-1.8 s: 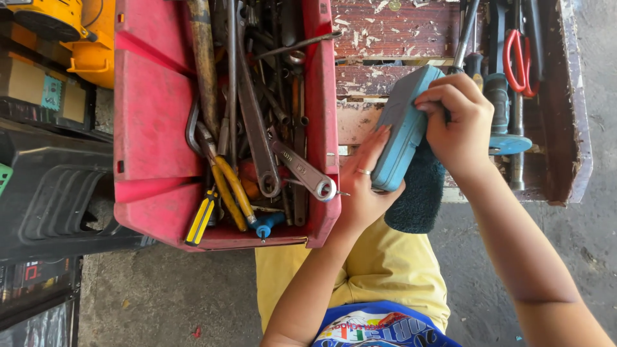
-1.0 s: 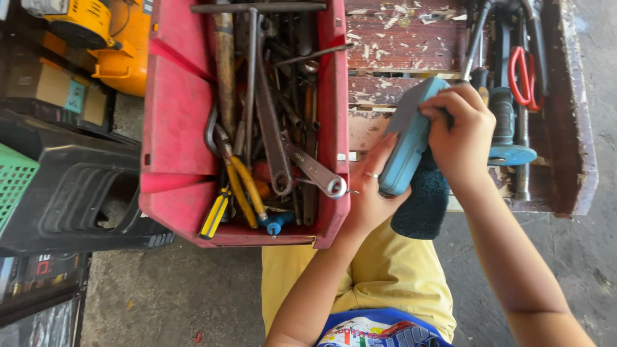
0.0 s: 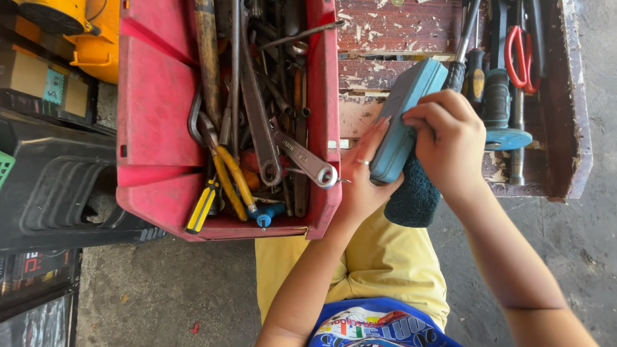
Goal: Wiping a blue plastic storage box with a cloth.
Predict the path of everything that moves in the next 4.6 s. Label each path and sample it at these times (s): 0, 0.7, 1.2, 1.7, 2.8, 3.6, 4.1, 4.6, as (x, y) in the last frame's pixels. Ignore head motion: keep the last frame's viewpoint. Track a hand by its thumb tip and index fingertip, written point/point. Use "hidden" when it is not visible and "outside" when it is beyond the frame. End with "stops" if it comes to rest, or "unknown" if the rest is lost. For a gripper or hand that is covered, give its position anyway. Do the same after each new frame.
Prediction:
dark teal cloth: (415, 191) (418, 190) (418, 194) (424, 186) (423, 188) (425, 173) (437, 152) (419, 189)
right hand: (407, 110)/(408, 119) (414, 107)/(414, 119) (412, 116)/(415, 122) (431, 112)/(426, 117) (410, 110)/(420, 111) (430, 87)/(428, 86) (512, 117)/(560, 70) (419, 145)/(434, 74)

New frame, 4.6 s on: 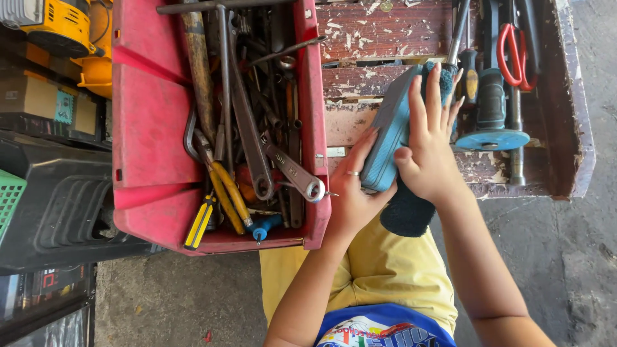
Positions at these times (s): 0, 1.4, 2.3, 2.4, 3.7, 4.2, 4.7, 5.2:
dark teal cloth: (413, 198) (406, 197) (411, 207) (412, 207) (412, 207) (427, 171) (427, 169) (424, 180)
right hand: (408, 154)/(422, 79) (416, 131)/(406, 119) (414, 131)/(409, 121) (411, 135)/(407, 125) (402, 154)/(409, 110) (448, 150)/(451, 119) (461, 136)/(442, 133) (455, 106)/(456, 96)

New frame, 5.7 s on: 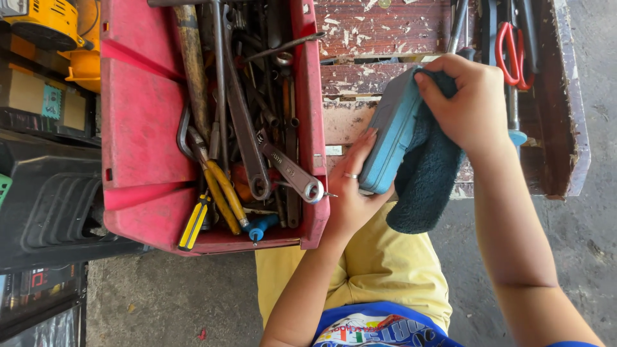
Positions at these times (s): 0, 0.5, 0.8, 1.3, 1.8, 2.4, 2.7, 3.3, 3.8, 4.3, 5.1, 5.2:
dark teal cloth: (426, 169) (420, 181) (422, 179) (419, 181) (421, 170) (424, 181) (425, 176) (428, 180) (433, 177) (430, 174) (430, 182) (429, 190)
right hand: (417, 80)/(425, 81) (413, 104)/(408, 99) (410, 100)/(406, 96) (409, 103)/(407, 101) (401, 86)/(397, 88) (406, 99)/(405, 98) (423, 98)/(405, 88) (425, 110)/(412, 101) (430, 115)/(418, 101) (417, 81)/(404, 73) (417, 93)/(403, 83) (415, 111)/(396, 104)

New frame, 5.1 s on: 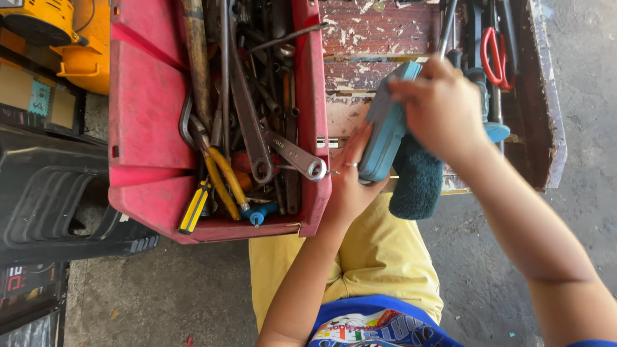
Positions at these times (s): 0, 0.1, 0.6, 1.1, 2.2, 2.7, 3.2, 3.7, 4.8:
blue plastic storage box: (387, 122) (388, 121) (389, 121) (390, 125) (386, 119) (382, 122) (384, 121) (384, 124) (379, 132)
dark teal cloth: (417, 175) (417, 182) (416, 170) (424, 158) (419, 157) (418, 161) (416, 159) (416, 166) (427, 112)
right hand: (405, 93)/(391, 84) (403, 109)/(386, 102) (406, 97)/(399, 92) (430, 73)/(414, 83) (430, 77)/(409, 82) (403, 91)/(394, 62) (410, 75)/(408, 68) (398, 93)/(400, 48) (374, 175)/(357, 105)

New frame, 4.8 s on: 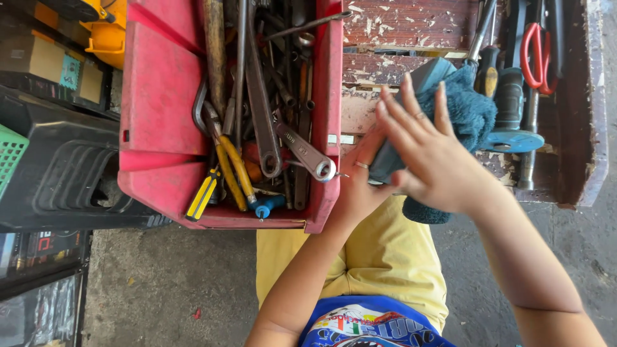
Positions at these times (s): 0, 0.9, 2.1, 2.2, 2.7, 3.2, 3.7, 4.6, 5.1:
blue plastic storage box: (400, 130) (411, 125) (416, 90) (416, 90) (416, 90) (416, 90) (416, 90) (414, 100) (412, 105)
dark teal cloth: (458, 116) (448, 138) (517, 99) (472, 85) (389, 97) (393, 81) (379, 147) (385, 146) (383, 157)
left hand: (407, 174)/(384, 124) (405, 171)/(386, 131) (478, 64)/(479, 31) (441, 63)/(451, 28) (430, 116)/(436, 73) (407, 119)/(383, 71) (362, 186)/(373, 167) (384, 153)/(371, 115) (377, 154)/(370, 125)
right hand: (391, 181)/(379, 102) (455, 153)/(468, 104) (530, 151)/(497, 131) (554, 156)/(497, 117) outside outside (568, 56)/(577, 21) (610, 25)/(593, 30) (462, 62)/(450, 38)

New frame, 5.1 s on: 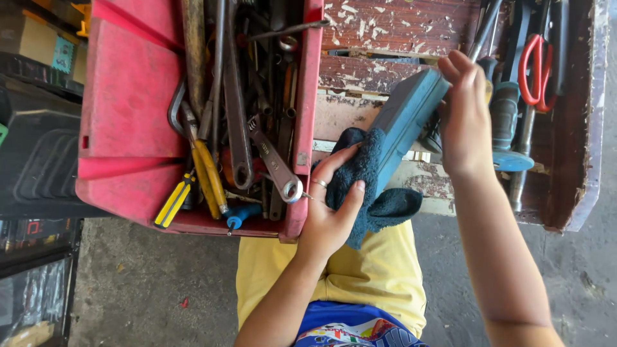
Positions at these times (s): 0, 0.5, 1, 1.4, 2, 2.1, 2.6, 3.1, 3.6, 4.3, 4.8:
blue plastic storage box: (404, 123) (403, 115) (412, 131) (399, 119) (398, 120) (400, 122) (403, 128) (403, 127) (402, 118) (398, 122) (390, 123)
dark teal cloth: (364, 183) (378, 182) (386, 142) (373, 179) (366, 178) (367, 182) (374, 167) (381, 153) (367, 169) (375, 155) (360, 157)
left hand: (358, 180)/(354, 147) (376, 163)/(370, 164) (412, 122)/(410, 121) (381, 186)/(371, 192) (376, 152)/(360, 157) (371, 159)/(356, 164) (398, 114)/(383, 119) (414, 84)/(400, 92) (385, 123)/(363, 128) (396, 97)/(375, 107) (378, 104)/(361, 115)
right hand: (457, 86)/(448, 55) (442, 51)/(410, 67) (440, 48)/(418, 64) (433, 52)/(406, 70) (432, 57)/(404, 72) (432, 60)/(404, 73) (431, 60)/(408, 72) (435, 55)/(419, 63) (431, 57)/(402, 69) (428, 56)/(405, 66) (428, 54)/(400, 67)

